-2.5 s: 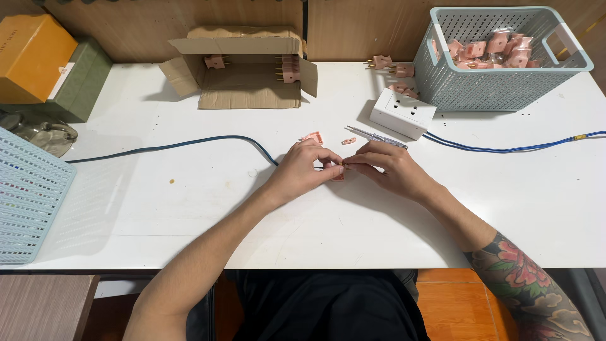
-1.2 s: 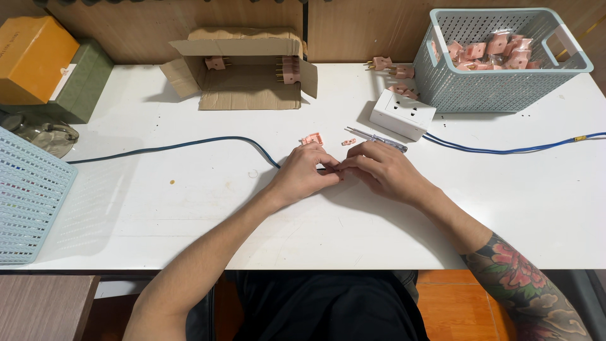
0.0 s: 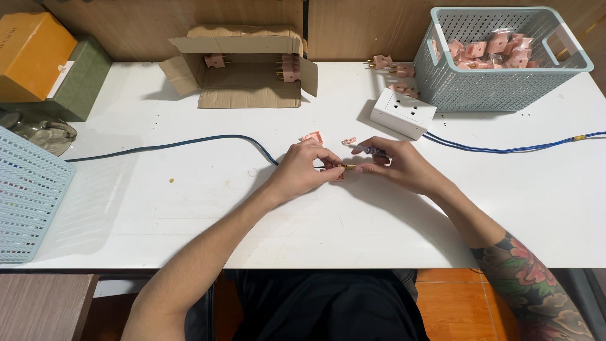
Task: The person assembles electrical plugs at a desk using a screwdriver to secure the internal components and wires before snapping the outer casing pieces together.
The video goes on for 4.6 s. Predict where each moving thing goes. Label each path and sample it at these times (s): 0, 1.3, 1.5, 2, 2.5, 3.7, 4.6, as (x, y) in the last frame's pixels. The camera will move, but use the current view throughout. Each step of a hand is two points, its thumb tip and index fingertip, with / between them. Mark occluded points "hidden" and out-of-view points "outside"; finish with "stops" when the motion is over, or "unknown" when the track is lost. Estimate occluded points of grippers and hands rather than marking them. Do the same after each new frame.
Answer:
clear-handled tester screwdriver: (375, 152) (361, 172) (359, 173) (363, 151) (406, 141) (357, 148) (355, 143)
open pink plug body with wires: (336, 172) (341, 167) (341, 164) (324, 147) (330, 137) (329, 146) (330, 144)
brass plug pin: (348, 167) (346, 163) (345, 163) (333, 143) (341, 140) (337, 149) (338, 148)
left hand: (342, 170)/(342, 166) (339, 166)/(341, 161) (339, 163)/(340, 160) (330, 146)/(329, 141) (336, 141)/(335, 138) (333, 150)/(334, 146) (333, 152)/(335, 148)
right hand: (357, 169)/(358, 154) (354, 161)/(356, 161) (351, 164)/(354, 162) (351, 170)/(357, 149) (394, 136)/(398, 150) (344, 146)/(344, 147) (342, 142)/(342, 146)

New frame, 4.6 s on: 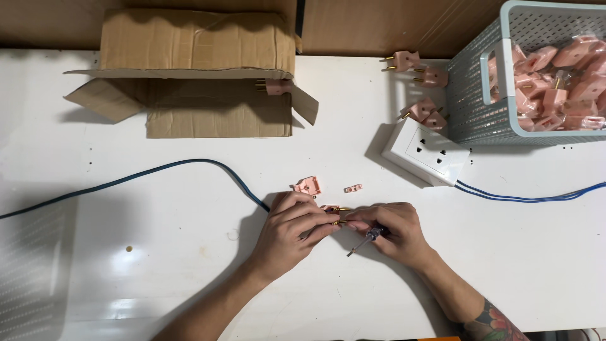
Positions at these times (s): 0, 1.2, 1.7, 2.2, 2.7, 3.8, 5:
clear-handled tester screwdriver: (367, 238) (407, 223) (373, 236) (373, 237) (348, 236) (343, 242) (344, 246)
open pink plug body with wires: (332, 213) (326, 213) (322, 214) stops
brass plug pin: (343, 222) (339, 222) (336, 223) (335, 222) (332, 221) stops
left hand: (335, 223)/(339, 217) (335, 221)/(329, 219) (335, 222)/(326, 222) (333, 223)/(322, 226) (326, 218)/(324, 222) (325, 218)/(316, 226) (322, 218)/(314, 230)
right hand: (349, 221)/(348, 220) (432, 239)/(426, 223) (403, 247)/(410, 239) (392, 245)/(390, 231) (387, 255)/(390, 249) (389, 272)/(402, 252) (385, 275)/(398, 262)

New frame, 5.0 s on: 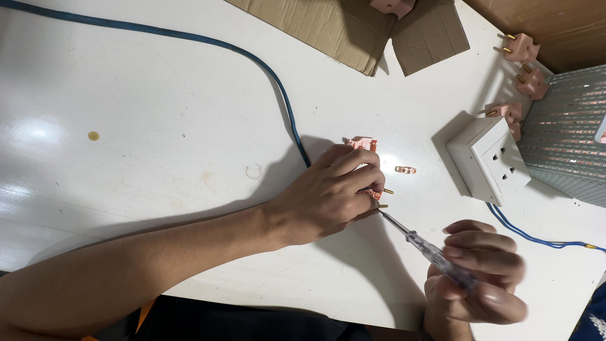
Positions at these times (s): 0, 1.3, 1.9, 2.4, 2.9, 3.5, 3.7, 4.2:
clear-handled tester screwdriver: (428, 249) (435, 252) (432, 256) (492, 196) (457, 186) stops
open pink plug body with wires: (373, 195) (385, 191) (390, 196) (389, 198) (386, 199) (389, 199) (394, 200) (385, 201)
brass plug pin: (382, 207) (397, 205) (398, 207) (400, 207) (392, 214) (392, 211) (397, 211) (390, 223)
left hand: (377, 197)/(357, 205) (387, 201)/(370, 207) (391, 200)/(388, 204) (395, 206)/(395, 204) (386, 211)/(388, 207) (378, 206)/(406, 191) (382, 220)/(409, 194) (383, 217)/(390, 220)
right hand: (455, 293)/(485, 288) (464, 287)/(472, 279) (437, 295)/(454, 274) (503, 236)/(527, 234) (421, 228)/(436, 216) (399, 217)/(397, 213) (405, 218)/(404, 214) (397, 227)/(397, 225)

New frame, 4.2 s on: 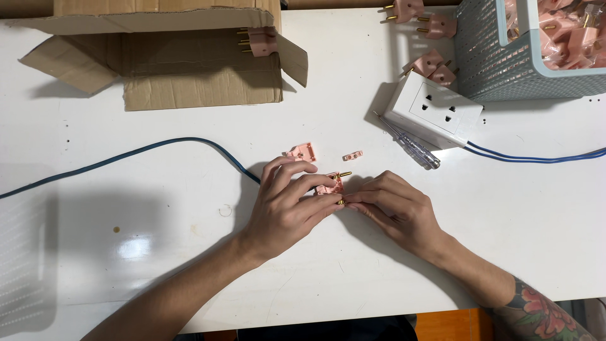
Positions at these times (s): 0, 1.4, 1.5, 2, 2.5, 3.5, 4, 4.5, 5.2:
open pink plug body with wires: (330, 185) (331, 185) (334, 184) (337, 186) (338, 188) stops
brass plug pin: (343, 202) (347, 205) (348, 206) (348, 210) (348, 216) (353, 196) stops
left hand: (338, 199)/(339, 199) (340, 203)/(344, 201) (342, 203)/(346, 200) (342, 208)/(345, 205) (343, 215)/(344, 213) (335, 198)/(342, 182) (337, 199)/(342, 183) (343, 197)/(343, 194) (340, 198)/(344, 194)
right hand: (350, 202)/(348, 200) (356, 204)/(354, 202) (354, 209)/(354, 207) (350, 211)/(354, 221) (355, 222)/(357, 222) (356, 196)/(354, 194) (362, 196)/(359, 198) (354, 196)/(351, 192) (356, 199)/(361, 200)

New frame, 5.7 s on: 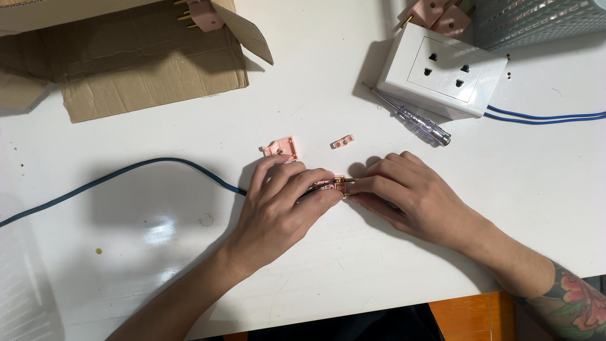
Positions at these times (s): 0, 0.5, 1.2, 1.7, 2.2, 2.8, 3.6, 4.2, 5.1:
clear-handled tester screwdriver: (410, 117) (410, 117) (410, 117) (410, 117) (410, 117) (410, 117) (426, 121) (408, 215) (367, 231)
open pink plug body with wires: (331, 186) (334, 187) (330, 189) (329, 189) (330, 192) (331, 192) (322, 197) (327, 194) (329, 195)
brass plug pin: (347, 195) (348, 194) (344, 201) (345, 208) (349, 224) (349, 223) (344, 216) (347, 214) (340, 215)
left hand: (332, 193)/(336, 190) (334, 195)/(336, 187) (337, 200)/(337, 195) (335, 206)/(337, 205) (342, 220)/(342, 218) (342, 219)/(337, 220) (337, 213)/(332, 213) (342, 213)/(329, 208) (336, 206)/(329, 206)
right hand: (353, 194)/(349, 188) (355, 195)/(354, 184) (353, 199)/(352, 196) (347, 207)/(348, 206) (353, 230)/(362, 231) (356, 227)/(369, 241) (441, 136)/(452, 125) (437, 223)/(436, 192) (396, 251)/(405, 230)

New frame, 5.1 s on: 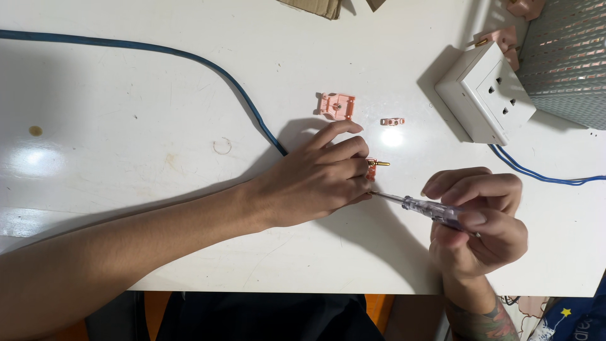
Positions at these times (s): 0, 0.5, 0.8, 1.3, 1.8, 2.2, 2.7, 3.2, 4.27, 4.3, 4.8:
clear-handled tester screwdriver: (431, 208) (428, 206) (432, 206) (427, 215) (466, 122) (436, 127) stops
open pink plug body with wires: (367, 170) (368, 170) (370, 171) (372, 171) (374, 171) (376, 172) (380, 172) (378, 172) (381, 172) stops
brass plug pin: (373, 192) (372, 192) (374, 192) (381, 193) (386, 193) (388, 193) (387, 188) (387, 187) (384, 182) stops
left hand: (373, 182)/(362, 181) (377, 186)/(361, 186) (367, 174)/(356, 187) (378, 185)/(373, 189) (380, 190)/(369, 189) (382, 190)/(377, 189) (386, 181)/(380, 179) (384, 178)/(382, 178) (373, 175)/(377, 175) stops
right hand: (452, 233)/(463, 217) (450, 217)/(467, 211) (460, 219)/(470, 215) (434, 234)/(446, 214) (492, 145)/(497, 137) (402, 209)/(401, 186) (399, 197)/(392, 187) (397, 196)/(389, 184) (396, 192)/(390, 178) (396, 192)/(391, 178) (402, 189)/(393, 177)

